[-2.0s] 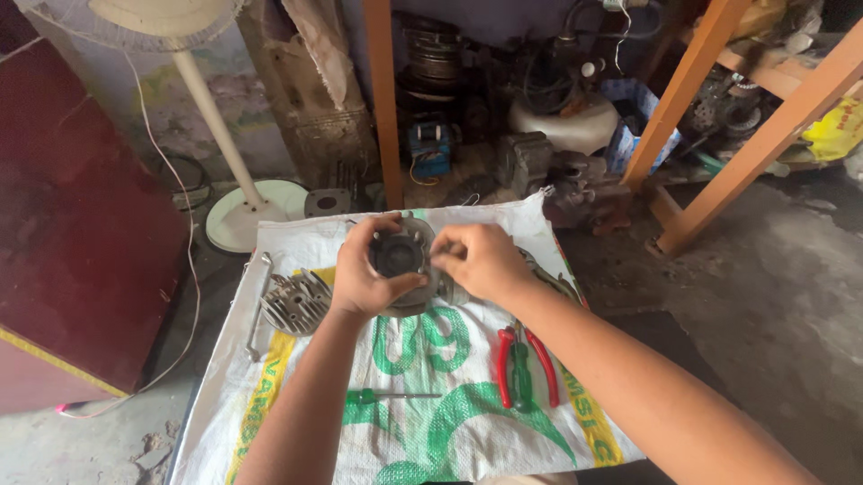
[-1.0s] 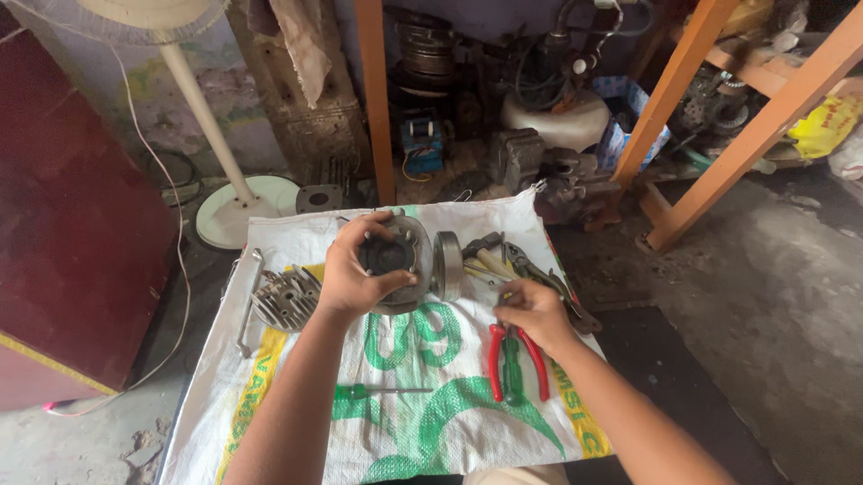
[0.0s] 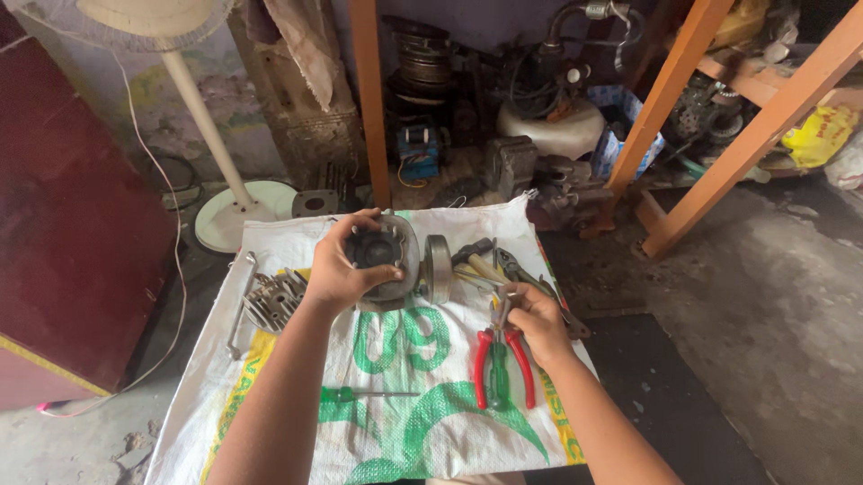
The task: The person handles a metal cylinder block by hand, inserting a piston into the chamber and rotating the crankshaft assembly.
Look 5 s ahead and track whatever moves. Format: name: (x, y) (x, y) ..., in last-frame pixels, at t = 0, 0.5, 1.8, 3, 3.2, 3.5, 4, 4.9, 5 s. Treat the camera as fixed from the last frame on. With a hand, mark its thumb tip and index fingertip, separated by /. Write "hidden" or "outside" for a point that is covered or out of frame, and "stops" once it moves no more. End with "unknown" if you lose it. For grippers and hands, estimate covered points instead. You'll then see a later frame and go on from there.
metal cylinder block assembly: (379, 257) (386, 242) (391, 240) stops
small flat brown-grey piece: (503, 309) (498, 302) (504, 305) (513, 299) (517, 301) (510, 302) (510, 297) (475, 278) (449, 267)
left hand: (399, 276)/(379, 234) (402, 242)/(383, 199) (402, 228)/(374, 206) stops
right hand: (510, 313)/(503, 292) (498, 310)/(501, 301) (496, 314)/(495, 303) (500, 307)/(515, 295) (500, 309)/(517, 296) (502, 314)/(519, 305) (507, 309)/(509, 291) (469, 287)/(469, 278) (451, 275)/(451, 264)

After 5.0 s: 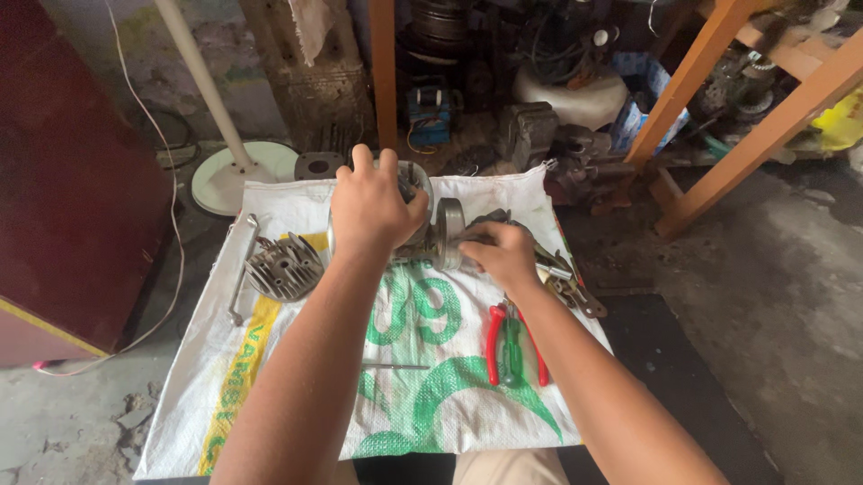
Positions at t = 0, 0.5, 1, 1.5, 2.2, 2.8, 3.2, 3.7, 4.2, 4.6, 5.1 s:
right hand: (465, 247)/(466, 236) (441, 227)/(439, 208) (438, 248)/(448, 228) (436, 244)/(438, 207) (436, 236)/(444, 233) (441, 269)/(439, 229) (445, 272)/(440, 225) (435, 264)/(437, 233) (432, 252)/(440, 217) (430, 247)/(435, 228) (431, 235)/(433, 225)

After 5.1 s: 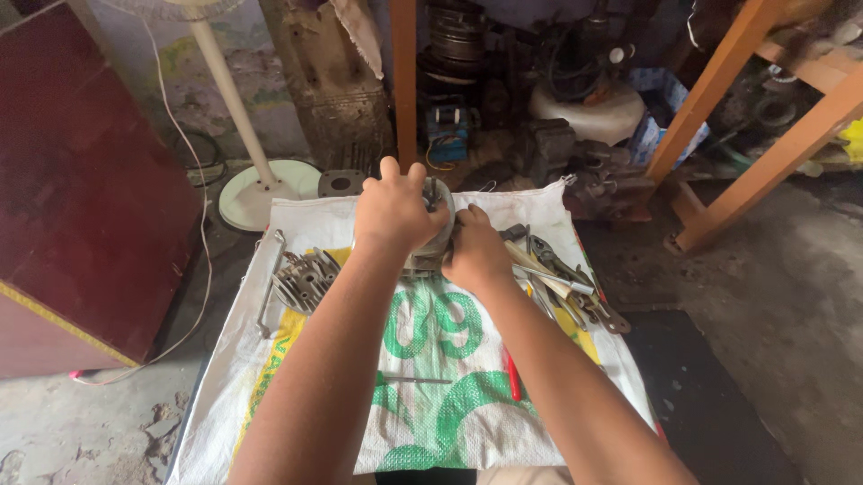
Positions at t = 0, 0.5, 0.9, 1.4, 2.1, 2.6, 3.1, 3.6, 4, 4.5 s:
left hand: (442, 212)/(415, 182) (443, 210)/(417, 182) (442, 208)/(415, 182) (442, 209)/(415, 180) (439, 209)/(414, 178) (442, 211)/(412, 177) (440, 211)/(412, 180) (441, 211)/(413, 178) (441, 212)/(408, 182) (443, 208)/(397, 184)
right hand: (453, 249)/(454, 240) (454, 254)/(453, 239) (451, 258)/(453, 242) (451, 258)/(454, 246) (438, 281)/(452, 239) (440, 275)/(452, 243) (440, 274)/(452, 245) (443, 275)/(453, 251) (443, 276)/(452, 250) (449, 268)/(453, 245)

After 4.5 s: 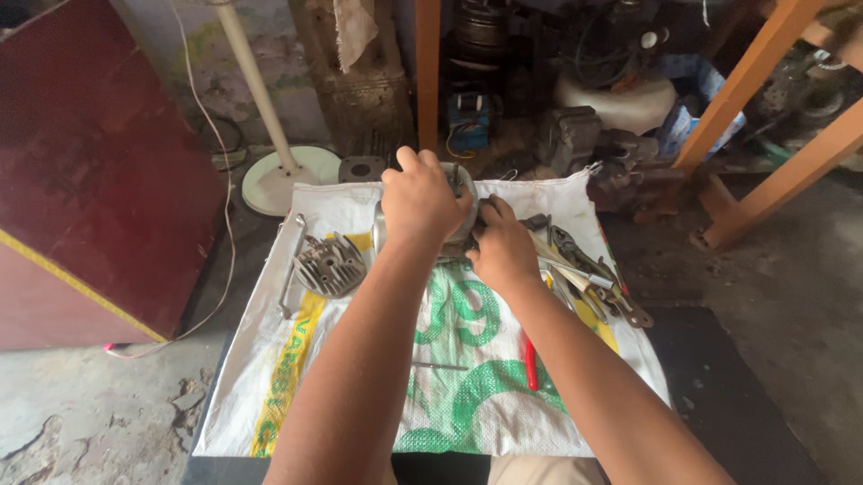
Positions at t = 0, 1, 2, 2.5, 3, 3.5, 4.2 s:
left hand: (468, 195)/(423, 170) (472, 199)/(424, 169) (471, 199)/(432, 169) (471, 198)/(440, 167) (469, 197)/(438, 169) stops
right hand: (471, 256)/(475, 234) (474, 252)/(482, 246) (474, 238)/(485, 207) (481, 266)/(479, 259) (536, 261)/(528, 263) (538, 261)/(531, 269) (532, 266)/(528, 273)

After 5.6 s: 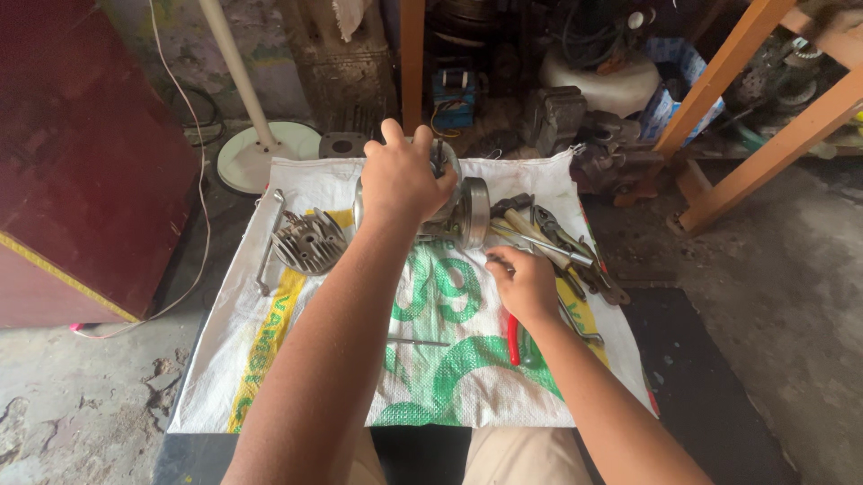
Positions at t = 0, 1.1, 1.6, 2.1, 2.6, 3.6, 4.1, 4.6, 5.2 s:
right hand: (486, 266)/(490, 256) (483, 270)/(489, 259) (492, 266)/(500, 262) (504, 262)/(502, 249) (484, 266)/(495, 255) (474, 201)/(465, 167) (458, 217)/(461, 196) (451, 239)/(453, 192) (460, 258)/(452, 207)

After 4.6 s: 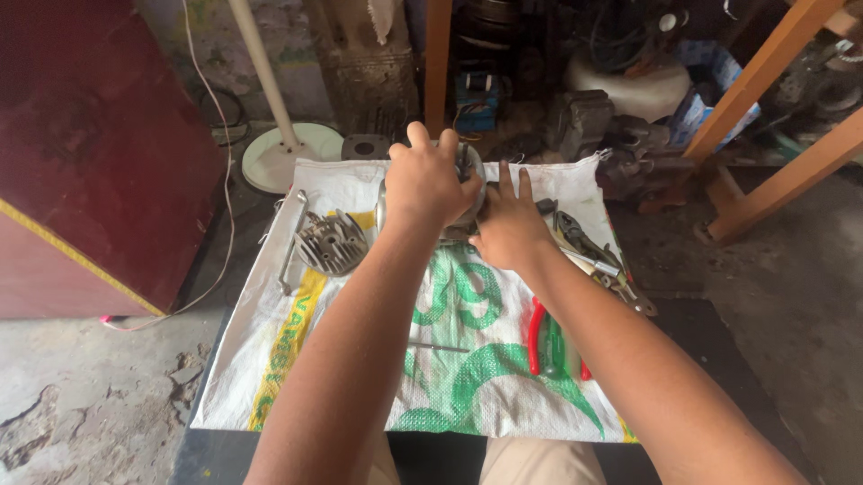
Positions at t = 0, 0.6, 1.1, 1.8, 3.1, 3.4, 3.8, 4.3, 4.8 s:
right hand: (474, 243)/(477, 196) (483, 262)/(476, 211) (490, 240)/(475, 213) (495, 250)/(483, 240) (485, 248)/(494, 194) (509, 239)/(490, 202) (511, 253)/(483, 230) (500, 259)/(481, 236) (499, 268)/(493, 267)

